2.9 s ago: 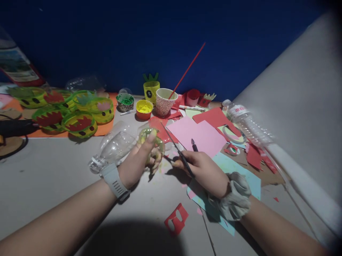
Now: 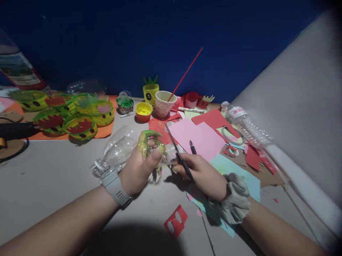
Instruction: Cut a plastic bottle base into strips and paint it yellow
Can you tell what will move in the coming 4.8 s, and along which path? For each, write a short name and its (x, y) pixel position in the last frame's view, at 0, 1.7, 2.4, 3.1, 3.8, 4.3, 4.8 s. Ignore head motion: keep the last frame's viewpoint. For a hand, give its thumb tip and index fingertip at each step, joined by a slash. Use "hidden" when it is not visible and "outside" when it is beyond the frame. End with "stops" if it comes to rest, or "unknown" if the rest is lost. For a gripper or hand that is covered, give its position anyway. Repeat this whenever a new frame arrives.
left hand: (159, 145)/(159, 143) (147, 136)/(159, 144) (153, 139)/(159, 158) (146, 141)/(161, 156) (154, 144)/(162, 160) (140, 129)/(161, 151) (147, 138)/(166, 157)

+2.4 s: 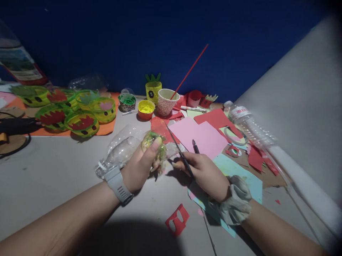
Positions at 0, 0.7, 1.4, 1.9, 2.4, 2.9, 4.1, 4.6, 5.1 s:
left hand: (157, 137)/(162, 156) (150, 138)/(164, 154) (158, 142)/(165, 158) (144, 127)/(164, 149) (150, 136)/(168, 155) (144, 130)/(166, 149) (158, 138)/(162, 144) (166, 141)/(158, 139) (161, 140)/(158, 136)
right hand: (173, 163)/(185, 172) (175, 167)/(177, 169) (174, 165)/(184, 172) (174, 160)/(182, 170) (172, 166)/(182, 171) (173, 162)/(185, 171) (172, 166)/(183, 171) (173, 163)/(185, 172) (172, 170)/(178, 171)

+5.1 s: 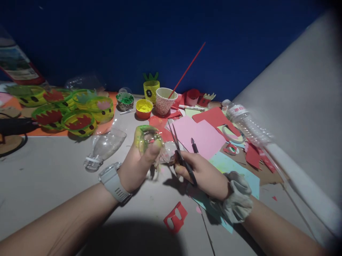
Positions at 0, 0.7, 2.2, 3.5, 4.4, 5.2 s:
black-handled scissors: (178, 151) (177, 151) (178, 150) (179, 152) (179, 149) (203, 140)
left hand: (158, 138)/(156, 135) (165, 146)/(162, 151) (165, 141)/(164, 148) (150, 136)/(167, 152) unknown
right hand: (170, 168)/(176, 169) (169, 165)/(179, 171) (171, 162)/(181, 167) (175, 163)/(178, 171) (171, 164)/(185, 168) (188, 161)/(175, 146)

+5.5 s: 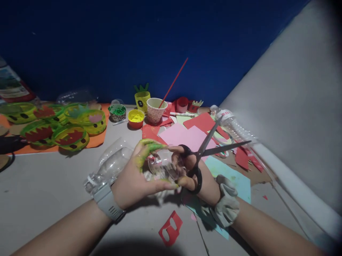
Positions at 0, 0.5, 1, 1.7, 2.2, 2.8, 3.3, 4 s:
black-handled scissors: (199, 154) (191, 149) (188, 147) (190, 143) (191, 142) (195, 157) stops
clear plastic bottle base: (164, 166) (162, 163) (163, 161) (166, 160) (168, 158) (162, 164) stops
left hand: (174, 182)/(166, 149) (171, 167)/(165, 160) (169, 160)/(171, 158) (162, 151)/(173, 153) (151, 148)/(167, 153) (171, 170)/(168, 160) (170, 165)/(168, 159) (170, 165)/(165, 160)
right hand: (179, 181)/(170, 149) (172, 168)/(169, 156) (168, 163)/(169, 160) (173, 158)/(175, 160) (178, 153)/(178, 160) (171, 174)/(169, 155) (170, 168)/(169, 154) (171, 167)/(171, 156)

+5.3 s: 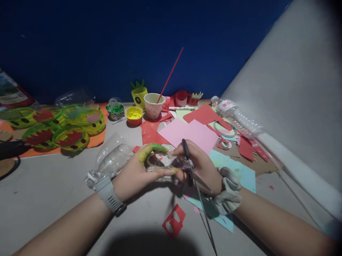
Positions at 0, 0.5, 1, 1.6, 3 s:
black-handled scissors: (191, 169) (192, 168) (196, 157) (207, 122) (183, 129)
clear plastic bottle base: (163, 164) (164, 158) (162, 155) (148, 151) (144, 154)
left hand: (173, 169)/(165, 153) (172, 170)/(166, 144) (169, 171)/(159, 136) (159, 152)/(151, 139) (157, 163)/(145, 131)
right hand: (172, 171)/(172, 156) (172, 170)/(171, 148) (171, 165)/(170, 142) (188, 124)/(185, 132) (186, 144)/(200, 148)

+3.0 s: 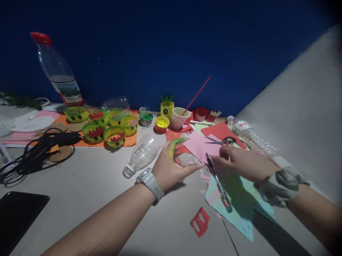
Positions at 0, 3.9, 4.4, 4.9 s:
clear plastic bottle base: (188, 157) (177, 154) (178, 150) (188, 152)
long red paintbrush: (196, 96) (196, 96) (209, 87) (211, 84)
left hand: (203, 165)/(187, 139) (190, 154)/(179, 143) (192, 152)/(181, 143) (199, 152)/(187, 143)
right hand: (213, 155)/(225, 160) (200, 88)/(199, 87) (199, 82)/(197, 86) unknown

